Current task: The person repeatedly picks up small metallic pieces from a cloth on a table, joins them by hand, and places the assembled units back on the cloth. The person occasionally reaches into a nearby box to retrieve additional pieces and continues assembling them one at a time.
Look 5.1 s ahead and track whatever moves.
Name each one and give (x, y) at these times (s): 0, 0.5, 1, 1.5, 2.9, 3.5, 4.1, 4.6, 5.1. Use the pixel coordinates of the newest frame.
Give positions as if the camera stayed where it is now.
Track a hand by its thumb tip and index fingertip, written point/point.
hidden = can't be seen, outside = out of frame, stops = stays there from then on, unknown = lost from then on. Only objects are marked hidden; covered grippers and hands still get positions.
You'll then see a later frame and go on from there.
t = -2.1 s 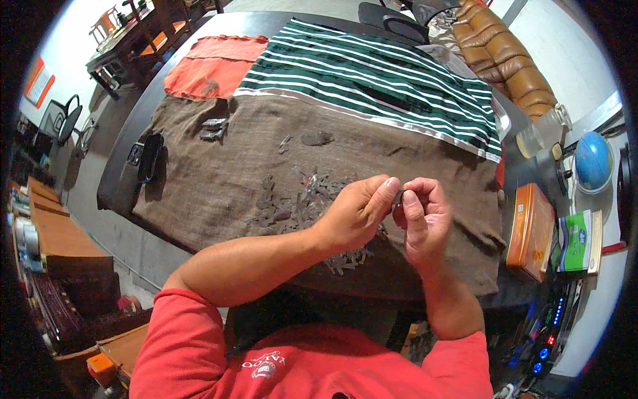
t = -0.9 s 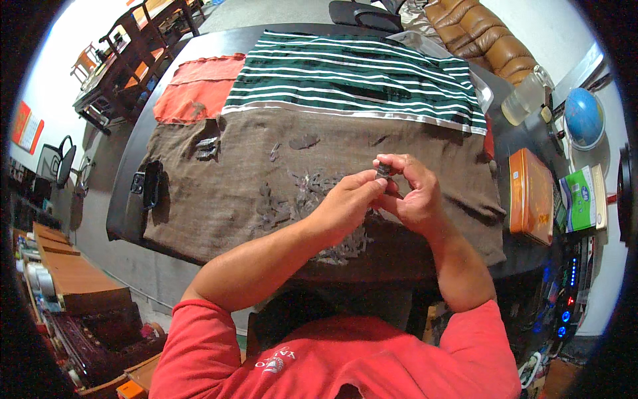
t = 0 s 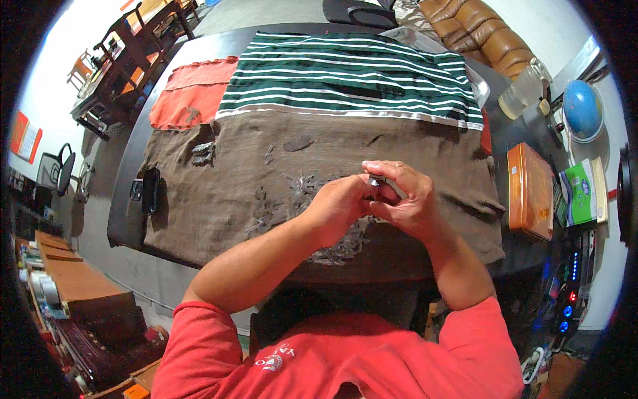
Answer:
left hand: (369, 181)/(389, 190) (363, 185)/(382, 192) (377, 193)/(389, 203) (378, 198)/(387, 209) (380, 194)/(381, 211) (381, 194)/(381, 206) (381, 192)/(386, 201) (383, 194)/(386, 201) (378, 187)/(383, 195)
right hand: (365, 207)/(371, 168) (366, 207)/(369, 170) (383, 178)/(380, 163) (392, 161)/(393, 184) (394, 163)/(380, 176) (384, 172)/(381, 178) (386, 173)/(376, 180) (382, 173)/(377, 180) (389, 167)/(385, 182)

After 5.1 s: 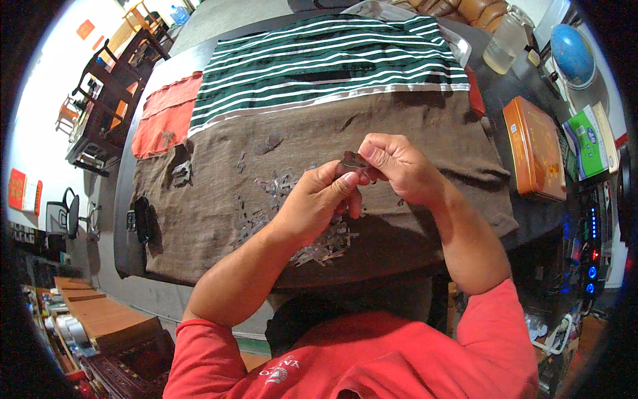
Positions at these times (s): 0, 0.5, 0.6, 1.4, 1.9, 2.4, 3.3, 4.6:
stack of flat metal pieces: (353, 164) (356, 166) (349, 175) (350, 177) (336, 157) (322, 138) (325, 136) (384, 303)
left hand: (355, 175)/(364, 183) (357, 178)/(366, 189) (359, 182)/(367, 193) (361, 186)/(368, 195) (351, 183)/(343, 178) (322, 153)/(334, 163) (322, 151)/(334, 161) (382, 301)/(394, 304)
right hand: (361, 151)/(362, 168) (363, 144)/(362, 157) (357, 152)/(356, 168) (352, 167)/(355, 169) (349, 169)/(352, 168) (385, 137)/(389, 109) (432, 230)/(450, 192) (380, 321)/(379, 299)

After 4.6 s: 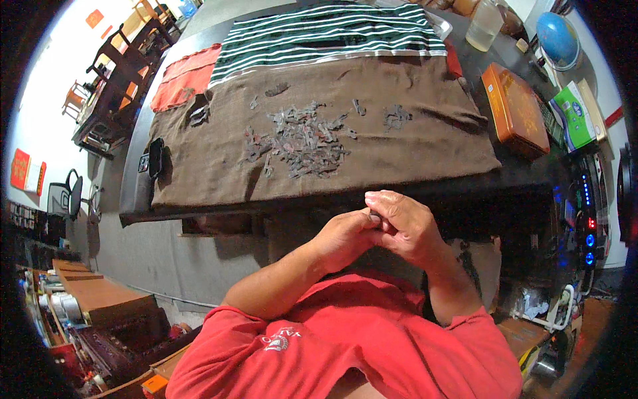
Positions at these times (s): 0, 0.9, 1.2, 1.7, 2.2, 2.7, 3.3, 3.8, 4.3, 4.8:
stack of flat metal pieces: (376, 214) (388, 247) (424, 251) (466, 296) (460, 293) (462, 293) hidden hidden hidden hidden
left hand: (374, 217)/(387, 220) (375, 254)/(388, 248) (398, 253)/(405, 243) (386, 235)/(384, 228) (380, 241)/(380, 233) (379, 243)/(379, 235) (380, 246)/(382, 238) (362, 250)/(384, 219) (266, 187)/(254, 143) (289, 149)/(289, 113)
right hand: (373, 237)/(370, 201) (389, 254)/(391, 245) (426, 257)/(429, 252) (465, 296)/(469, 290) (459, 293)/(460, 291) (462, 291)/(464, 287) (461, 299)/(462, 297) (493, 270)/(497, 265) (354, 185)/(345, 160) (321, 143)/(312, 135)

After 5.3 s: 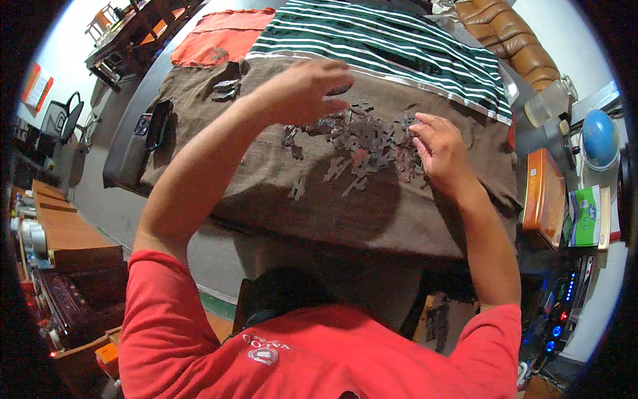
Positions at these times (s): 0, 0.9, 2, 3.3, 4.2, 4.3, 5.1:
small flat metal piece: hidden hidden (400, 115) (400, 114) (383, 126) (384, 126) (375, 124)
left hand: (343, 106)/(351, 80) (320, 64)/(321, 75) (360, 101)/(363, 105) (328, 101)/(328, 94) (327, 99)/(326, 93) (327, 99)/(326, 94) (367, 127)/(364, 127)
right hand: (415, 141)/(414, 129) (363, 151)/(370, 149) (403, 117)/(400, 118) (396, 119)/(399, 109) (394, 119)/(395, 120) (393, 119)/(395, 120) (385, 119)/(384, 118)

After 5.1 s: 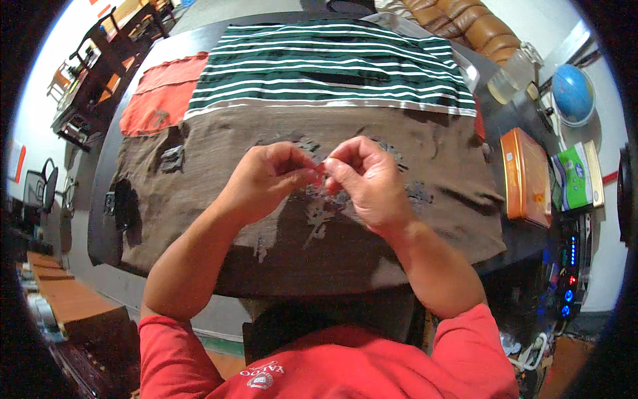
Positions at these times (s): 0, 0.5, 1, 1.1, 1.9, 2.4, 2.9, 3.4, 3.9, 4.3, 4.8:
small flat metal piece: (321, 168) (441, 127) hidden hidden hidden hidden hidden hidden hidden hidden hidden
small flat metal piece: hidden hidden hidden hidden hidden (331, 174) (342, 151) (318, 170) (321, 168) (442, 127) hidden
left hand: (313, 172)/(311, 171) (254, 116)/(257, 120) (250, 111)/(255, 117) (250, 110)/(254, 116) (261, 115)/(265, 121) (323, 178)/(325, 173) (322, 173)/(325, 165) (326, 177)/(323, 165) (320, 174)/(315, 164) (310, 164)/(306, 156) (306, 160)/(303, 150)
right hand: (329, 161)/(328, 159) (449, 118)/(452, 116) (422, 122)/(425, 124) (402, 136)/(409, 137) (381, 157)/(383, 154) (337, 174)/(334, 168) (348, 155)/(343, 154) (330, 171)/(338, 177) (337, 160)/(345, 166) (451, 120)/(454, 129) (416, 118)/(425, 130)

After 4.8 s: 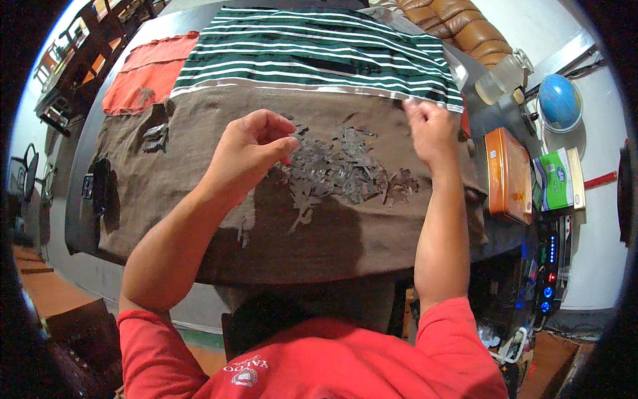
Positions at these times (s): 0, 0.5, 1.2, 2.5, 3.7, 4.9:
small flat metal piece: hidden hidden (319, 152) (324, 132) (318, 150) hidden
left hand: (295, 141)/(293, 132) (300, 143)/(297, 133) (310, 155)/(310, 157) (304, 144)/(306, 152) (313, 155)/(314, 156) (264, 111)/(267, 107)
right hand: (405, 109)/(413, 121) (346, 149)/(362, 147) (327, 156)/(320, 149) (325, 145)/(323, 142) (326, 146)/(326, 152) (409, 128)/(419, 119)

